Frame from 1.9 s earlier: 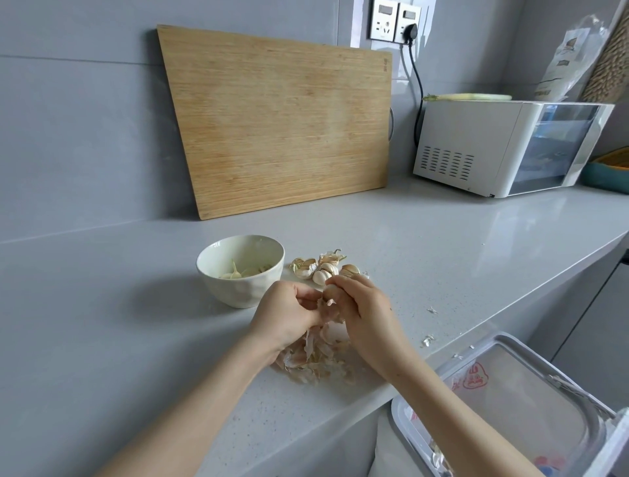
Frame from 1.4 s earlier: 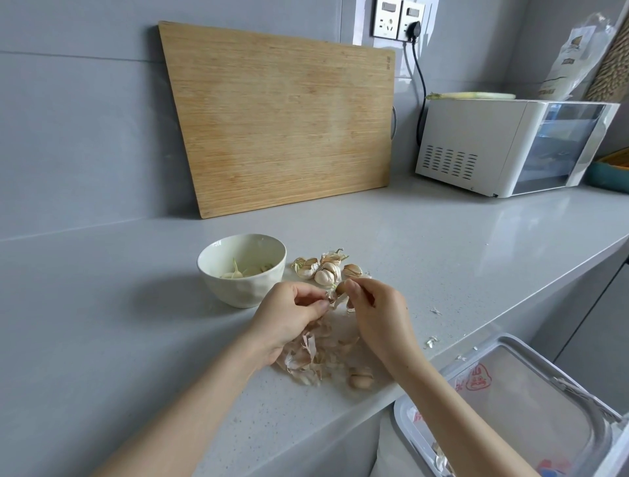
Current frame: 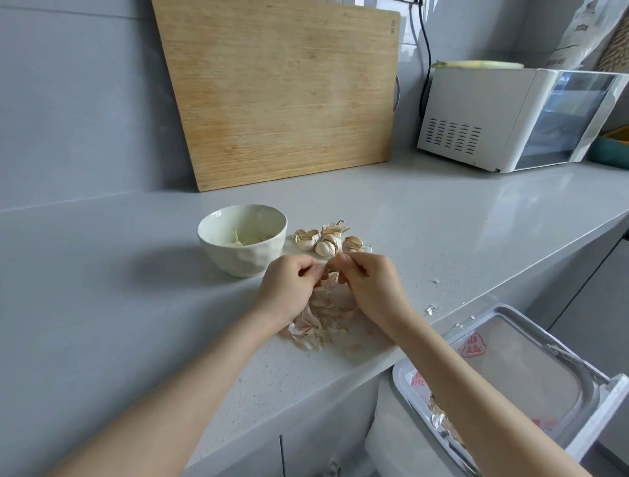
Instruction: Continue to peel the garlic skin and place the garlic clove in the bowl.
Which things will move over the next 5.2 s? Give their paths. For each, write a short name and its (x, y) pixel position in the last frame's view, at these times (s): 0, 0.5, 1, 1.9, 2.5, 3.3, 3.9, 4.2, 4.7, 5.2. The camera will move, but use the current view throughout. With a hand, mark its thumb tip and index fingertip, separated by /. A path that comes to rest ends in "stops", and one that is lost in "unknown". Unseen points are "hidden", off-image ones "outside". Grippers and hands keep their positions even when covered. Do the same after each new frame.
plump garlic clove: (327, 269) (337, 257) (337, 262) (330, 262) (335, 265) (324, 263) (326, 263) (331, 270) (326, 255) (327, 259)
left hand: (321, 262)/(327, 274) (319, 265)/(329, 251) (334, 247)/(344, 255) (326, 253)/(335, 256) (335, 262)/(346, 264) (326, 244)/(335, 263) (339, 264)/(326, 266) (340, 277)/(340, 265) (331, 259)/(338, 244) (333, 263)/(334, 249)
right hand: (339, 252)/(336, 277) (343, 246)/(332, 261) (340, 245)/(344, 266) (346, 255)/(333, 255) (375, 249)/(357, 251) (326, 257)/(326, 257) (344, 255)/(338, 266) (353, 249)/(349, 258) (331, 253)/(329, 254) (336, 257)/(323, 256)

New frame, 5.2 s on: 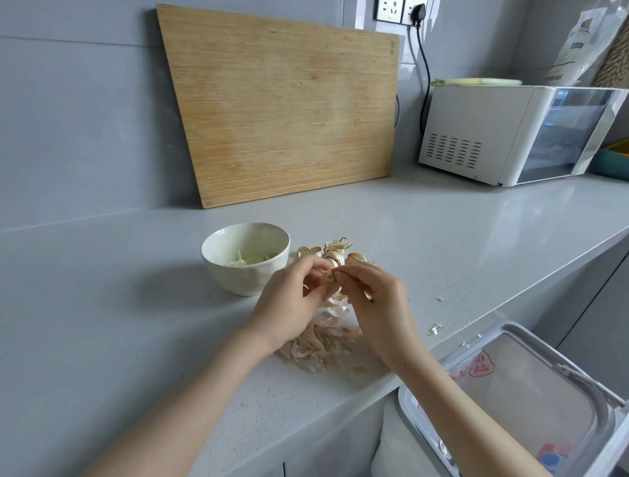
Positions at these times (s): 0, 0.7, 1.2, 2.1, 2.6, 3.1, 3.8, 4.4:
plump garlic clove: (330, 276) (331, 279) (322, 266) (333, 267) (335, 272) (315, 261) (338, 273) (259, 236)
left hand: (336, 281)/(336, 266) (330, 281)/(329, 272) (322, 264)/(327, 256) (333, 268)/(329, 266) (335, 272)/(337, 270) (319, 256)/(323, 263) (320, 250)/(324, 279) (261, 230)/(261, 226)
right hand: (339, 274)/(326, 274) (342, 274)/(334, 277) (351, 277)/(340, 275) (338, 276)/(337, 284) (348, 272)/(356, 299) (346, 275)/(354, 287) (345, 268)/(343, 269) (303, 298)/(304, 286)

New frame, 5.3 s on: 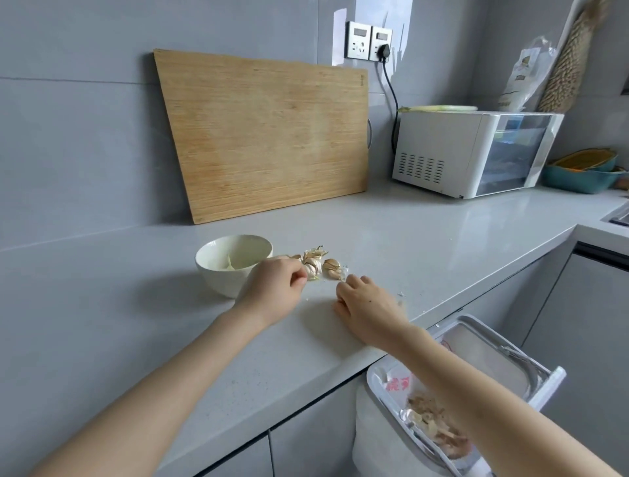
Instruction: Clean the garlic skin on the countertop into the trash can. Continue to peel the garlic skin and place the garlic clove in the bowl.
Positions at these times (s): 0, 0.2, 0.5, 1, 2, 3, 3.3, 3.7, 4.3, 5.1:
pile of garlic skins: (394, 369) (411, 376) (434, 384) (428, 427) stops
small garlic clove: hidden hidden (336, 274) (336, 274) (336, 274) (336, 274) (336, 274) (336, 274) (321, 274) (309, 279)
left hand: (299, 273)/(303, 278) (306, 282)/(312, 279) (303, 290)/(298, 292) (302, 292)/(295, 295) (402, 275)/(417, 271) (384, 272)/(398, 259) (329, 250)/(341, 243) (304, 257)/(316, 254) (286, 273)/(293, 273) (306, 271)/(310, 282)
right hand: (335, 296)/(342, 297) (369, 298)/(378, 303) (401, 292)/(416, 309) (394, 277)/(393, 268) (446, 276)/(434, 284) (453, 344)/(422, 341) (434, 319)/(436, 327) (368, 280)/(366, 275) (320, 271)/(326, 280) (309, 272)/(308, 295)

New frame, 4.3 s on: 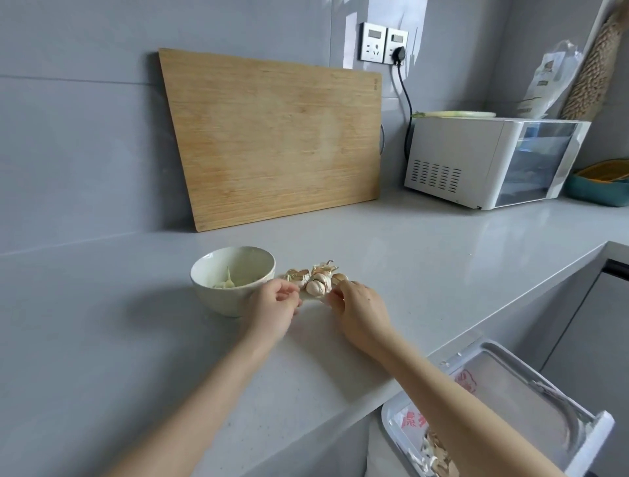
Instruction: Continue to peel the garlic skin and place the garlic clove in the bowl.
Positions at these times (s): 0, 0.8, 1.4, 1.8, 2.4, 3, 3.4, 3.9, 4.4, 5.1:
small garlic clove: (331, 293) (319, 301) (314, 302) (314, 306) (311, 295) (319, 299) (321, 299) (318, 300) (314, 290) (321, 302)
left hand: (293, 292)/(301, 292) (315, 290)/(320, 303) (313, 285)/(312, 312) (315, 288)/(310, 314) (308, 295)/(315, 298) (316, 304)/(317, 297) (318, 305)/(319, 298) (317, 296)/(319, 301) (310, 286)/(311, 292) (315, 288)/(313, 287)
right hand: (330, 290)/(336, 299) (319, 293)/(317, 318) (324, 300)/(317, 306) (324, 305)/(319, 311) (328, 309)/(332, 323) (325, 299)/(317, 309) (329, 305)/(323, 310) (324, 316)/(323, 327) (324, 314)/(332, 327) (327, 298)/(330, 324)

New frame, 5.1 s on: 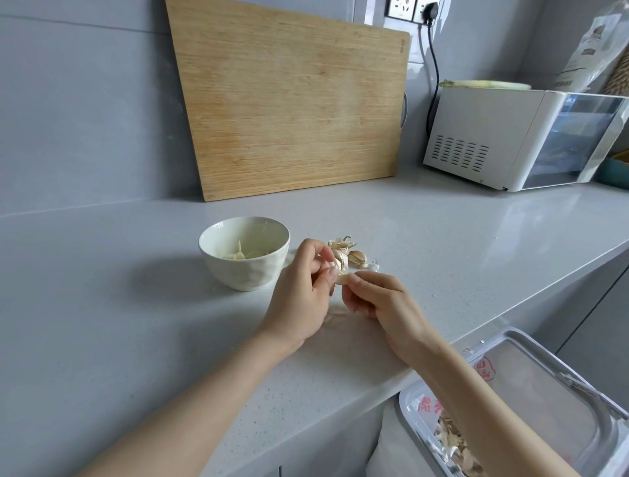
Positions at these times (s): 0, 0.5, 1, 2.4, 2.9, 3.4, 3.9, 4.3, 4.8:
left hand: (334, 264)/(333, 263) (344, 268)/(355, 278) (338, 266)/(342, 285) (343, 279)/(343, 285) (348, 283)/(349, 282) (338, 277)/(340, 264) (343, 289)/(343, 279) (337, 290)/(343, 281) (334, 281)/(338, 270)
right hand: (347, 276)/(350, 304) (346, 267)/(331, 290) (336, 281)/(336, 294) (352, 276)/(351, 290) (363, 269)/(364, 292) (357, 268)/(348, 281) (358, 283)/(363, 300) (353, 284)/(354, 302) (347, 286)/(339, 290)

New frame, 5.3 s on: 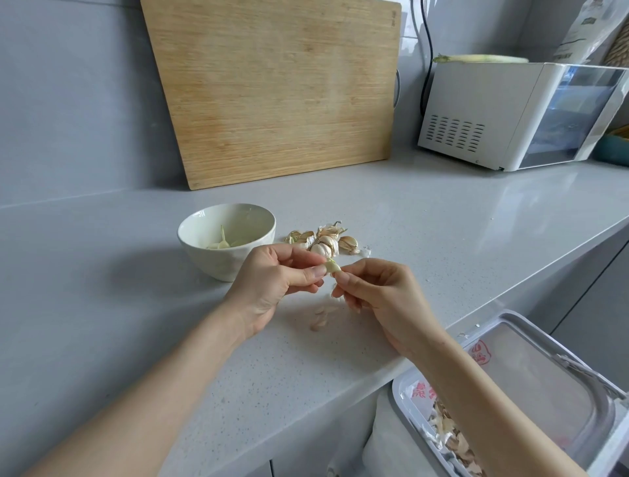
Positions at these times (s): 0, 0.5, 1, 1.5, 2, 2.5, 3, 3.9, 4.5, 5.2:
small garlic clove: (332, 268) (334, 273) (339, 272) (332, 280) (329, 275) (329, 285) (323, 294) (330, 276) (334, 278) (340, 285)
left hand: (324, 275)/(324, 264) (327, 277)/(331, 269) (330, 276)/(334, 270) (326, 278)/(332, 270) (321, 275)/(327, 267) (322, 282)/(329, 273) (318, 284)/(328, 280) (321, 275)/(326, 264) (329, 274)/(327, 273) (338, 284)/(347, 283)
right hand: (335, 274)/(333, 282) (336, 278)/(340, 288) (342, 265)/(338, 285) (338, 276)/(327, 282) (334, 272)/(329, 291) (335, 280)/(331, 297) (327, 289)/(330, 306) (343, 276)/(337, 292) (338, 282)/(338, 283) (339, 284)/(339, 302)

